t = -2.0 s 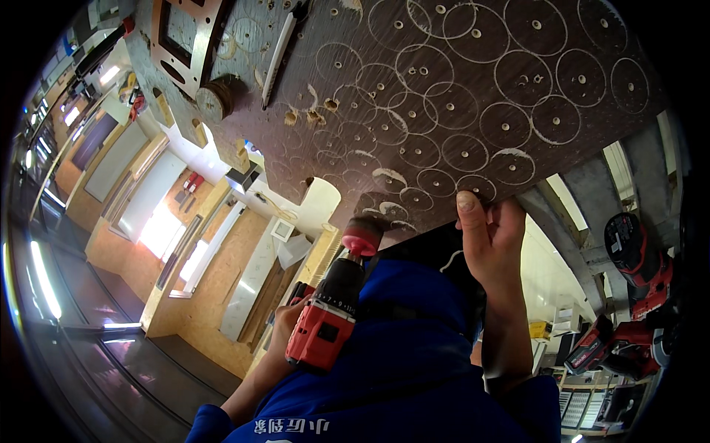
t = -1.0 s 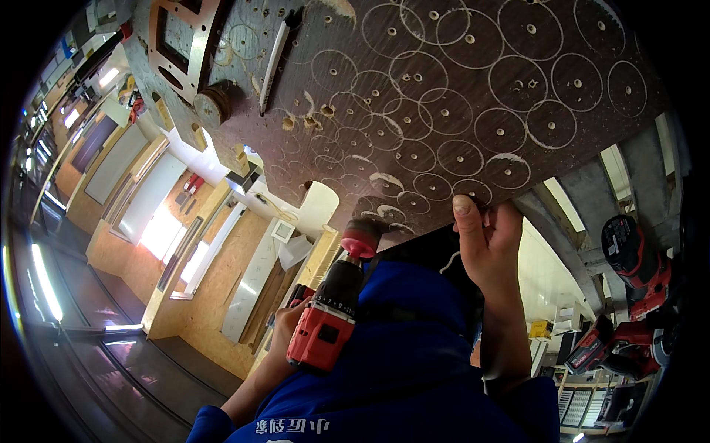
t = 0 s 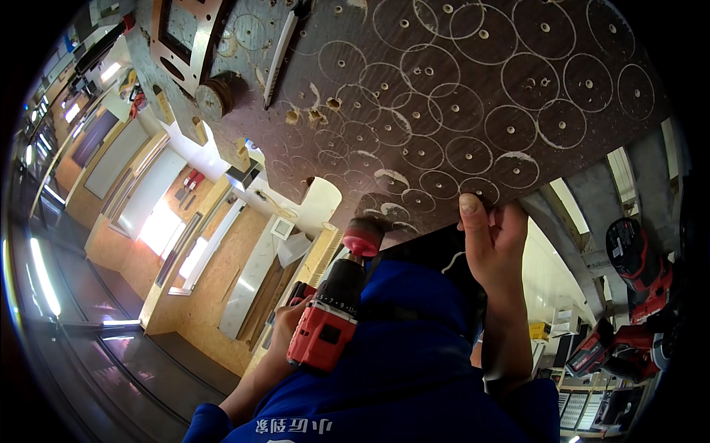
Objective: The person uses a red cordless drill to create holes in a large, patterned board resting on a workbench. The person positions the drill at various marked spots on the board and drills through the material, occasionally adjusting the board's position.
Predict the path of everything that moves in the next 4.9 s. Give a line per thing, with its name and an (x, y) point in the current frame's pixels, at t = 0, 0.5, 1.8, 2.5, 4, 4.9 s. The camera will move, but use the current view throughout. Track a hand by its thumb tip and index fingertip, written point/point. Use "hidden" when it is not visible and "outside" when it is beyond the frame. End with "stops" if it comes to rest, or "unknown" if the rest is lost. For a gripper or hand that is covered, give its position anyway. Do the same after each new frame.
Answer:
left hand: (338, 331)/(333, 311) (337, 332)/(333, 311) (332, 329)/(331, 301) stops

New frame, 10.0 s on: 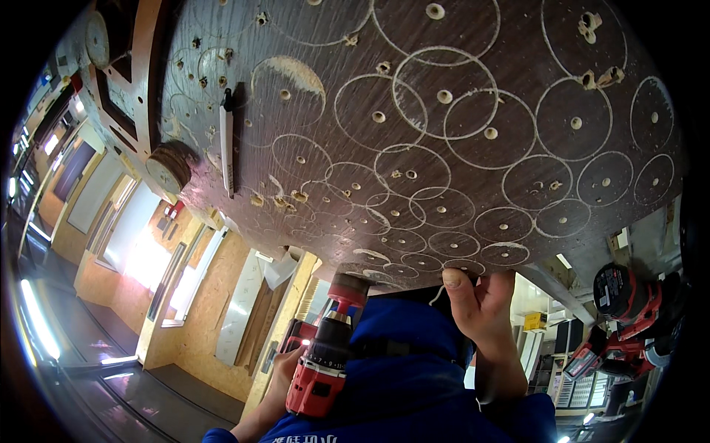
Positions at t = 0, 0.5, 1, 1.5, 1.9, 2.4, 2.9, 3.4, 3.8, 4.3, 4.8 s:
right hand: (441, 278)/(455, 247) (453, 275)/(470, 243) (457, 274)/(474, 239) (448, 275)/(462, 248) (446, 278)/(460, 248) (446, 282)/(462, 247) (444, 282)/(463, 246) (444, 280)/(461, 248) stops

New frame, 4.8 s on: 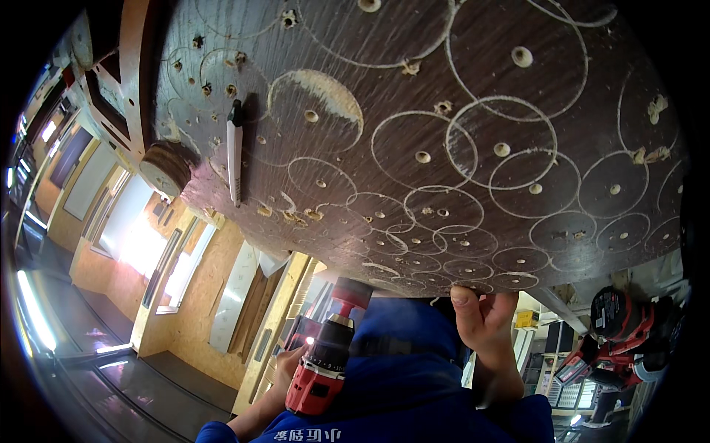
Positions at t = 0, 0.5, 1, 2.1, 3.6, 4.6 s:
red cordless drill with hole saw: (324, 359) (323, 361) (324, 361) (323, 360) (337, 319) (338, 309)
left hand: (331, 375)/(324, 352) (331, 376)/(324, 350) (328, 370)/(322, 353) (330, 370)/(325, 352) (350, 346)/(346, 314) (285, 367)/(278, 385)
right hand: (444, 295)/(463, 264) (445, 295)/(461, 267) (446, 299)/(464, 266) (448, 300)/(465, 265) (378, 386)/(390, 365) (324, 317)/(335, 292)

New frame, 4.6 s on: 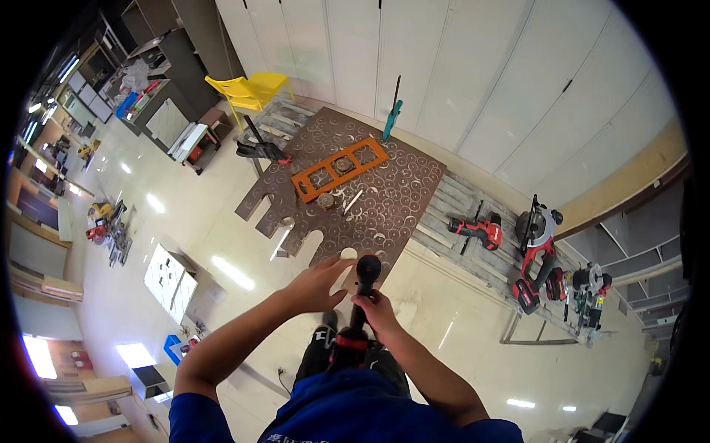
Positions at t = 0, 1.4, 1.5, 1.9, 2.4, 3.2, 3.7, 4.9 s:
red cordless drill with hole saw: (359, 305) (384, 302) (386, 308) (384, 319) (385, 316) (390, 319) stops
left hand: (342, 294)/(355, 261) (313, 278)/(316, 280) (316, 283)/(321, 283) (320, 290)/(327, 288) (324, 282)/(331, 277) (331, 278)/(337, 279) (333, 275)/(339, 272) (336, 267)/(341, 271)
right hand: (355, 298)/(356, 296) (368, 314)/(372, 307) (366, 319)/(370, 313) (364, 327)/(370, 324) (364, 324)/(367, 321) (369, 329)/(373, 328) (369, 338)/(375, 336) (367, 333)/(368, 332)

